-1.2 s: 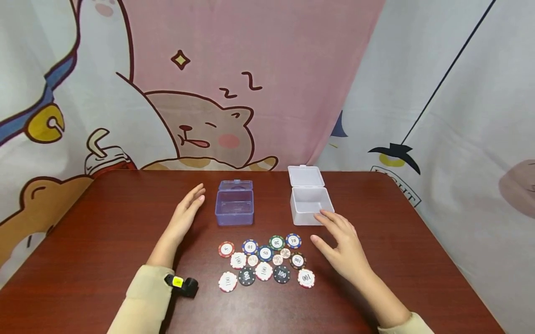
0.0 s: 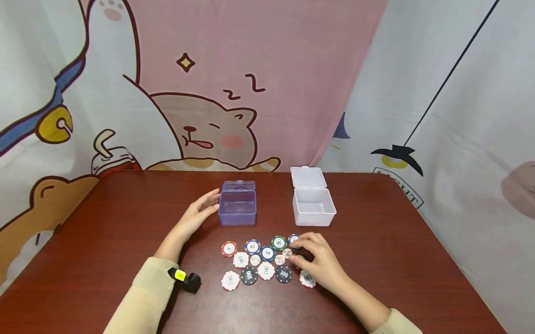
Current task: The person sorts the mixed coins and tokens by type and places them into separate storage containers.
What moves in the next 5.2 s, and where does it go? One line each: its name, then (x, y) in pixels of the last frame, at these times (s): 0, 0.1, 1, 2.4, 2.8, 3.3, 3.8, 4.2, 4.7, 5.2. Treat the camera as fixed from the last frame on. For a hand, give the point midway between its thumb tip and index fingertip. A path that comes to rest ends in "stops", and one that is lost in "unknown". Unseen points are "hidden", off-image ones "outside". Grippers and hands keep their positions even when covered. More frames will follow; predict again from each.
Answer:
silver coin: (288, 253) (288, 253) (287, 253) (289, 253) (288, 252) (281, 243) (272, 235) (264, 226) (257, 218) (253, 207)
right hand: (295, 254) (295, 254) (294, 255) (297, 253) (298, 251) (291, 245) (282, 235) (274, 225) (267, 216) (263, 205)

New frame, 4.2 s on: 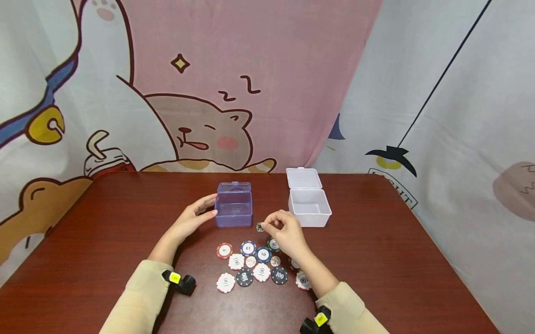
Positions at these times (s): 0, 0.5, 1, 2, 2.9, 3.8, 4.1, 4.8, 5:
silver coin: (260, 227) (253, 219) (249, 208) (246, 196) hidden (234, 214) stops
right hand: (270, 227) (262, 217) (258, 206) (255, 195) (253, 196) (252, 205) (252, 214) (252, 235) (252, 243)

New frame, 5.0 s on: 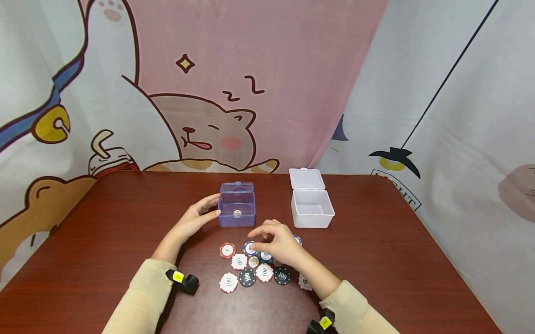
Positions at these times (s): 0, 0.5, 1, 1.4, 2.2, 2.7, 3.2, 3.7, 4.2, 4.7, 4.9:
silver coin: (253, 263) (253, 263) (253, 263) (253, 263) (253, 262) (253, 263) (253, 263) (254, 263) (255, 257) (254, 244) (254, 237)
right hand: (255, 243) (257, 256) (257, 262) (256, 265) (257, 264) (260, 266) (258, 264) (261, 263) (262, 256) (263, 244) (263, 236)

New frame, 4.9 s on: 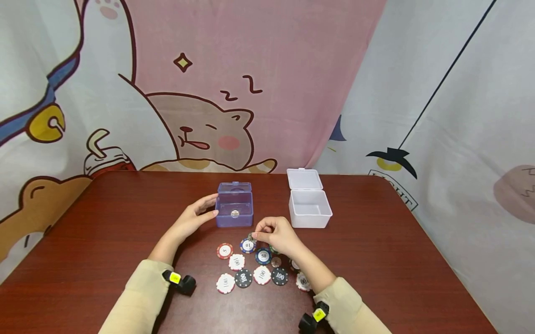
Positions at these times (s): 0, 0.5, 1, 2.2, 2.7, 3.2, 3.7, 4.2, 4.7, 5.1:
silver coin: (252, 238) (251, 224) (249, 212) (246, 198) (243, 198) (242, 204) (241, 211) stops
right hand: (261, 237) (260, 224) (258, 212) (253, 198) (251, 197) (251, 197) (251, 197) (253, 204) (259, 215) (264, 226)

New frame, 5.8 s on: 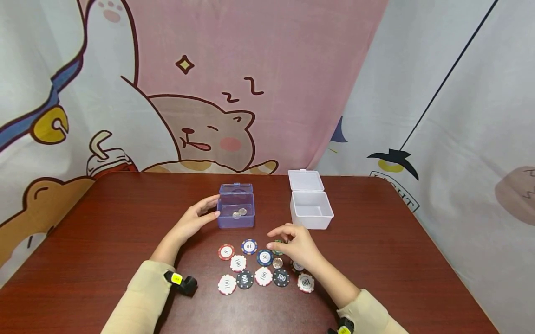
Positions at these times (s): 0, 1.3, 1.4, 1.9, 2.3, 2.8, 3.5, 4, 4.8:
silver coin: (278, 263) (277, 263) (277, 263) (277, 264) (277, 263) (278, 263) (279, 264) (278, 259) (269, 243)
right hand: (273, 242) (281, 262) (281, 263) (281, 264) (282, 264) (283, 264) (285, 261) (285, 258) (277, 240)

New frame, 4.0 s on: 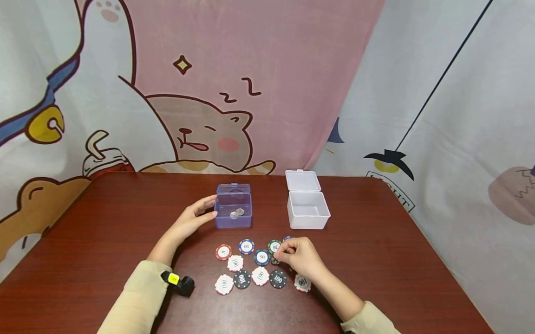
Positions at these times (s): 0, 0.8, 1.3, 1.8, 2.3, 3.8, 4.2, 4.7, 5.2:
silver coin: (275, 259) (266, 243) (262, 231) (257, 221) (253, 209) (244, 200) (243, 200) (240, 221) (240, 221)
right hand: (283, 258) (274, 240) (270, 230) (265, 218) (260, 207) (251, 198) stops

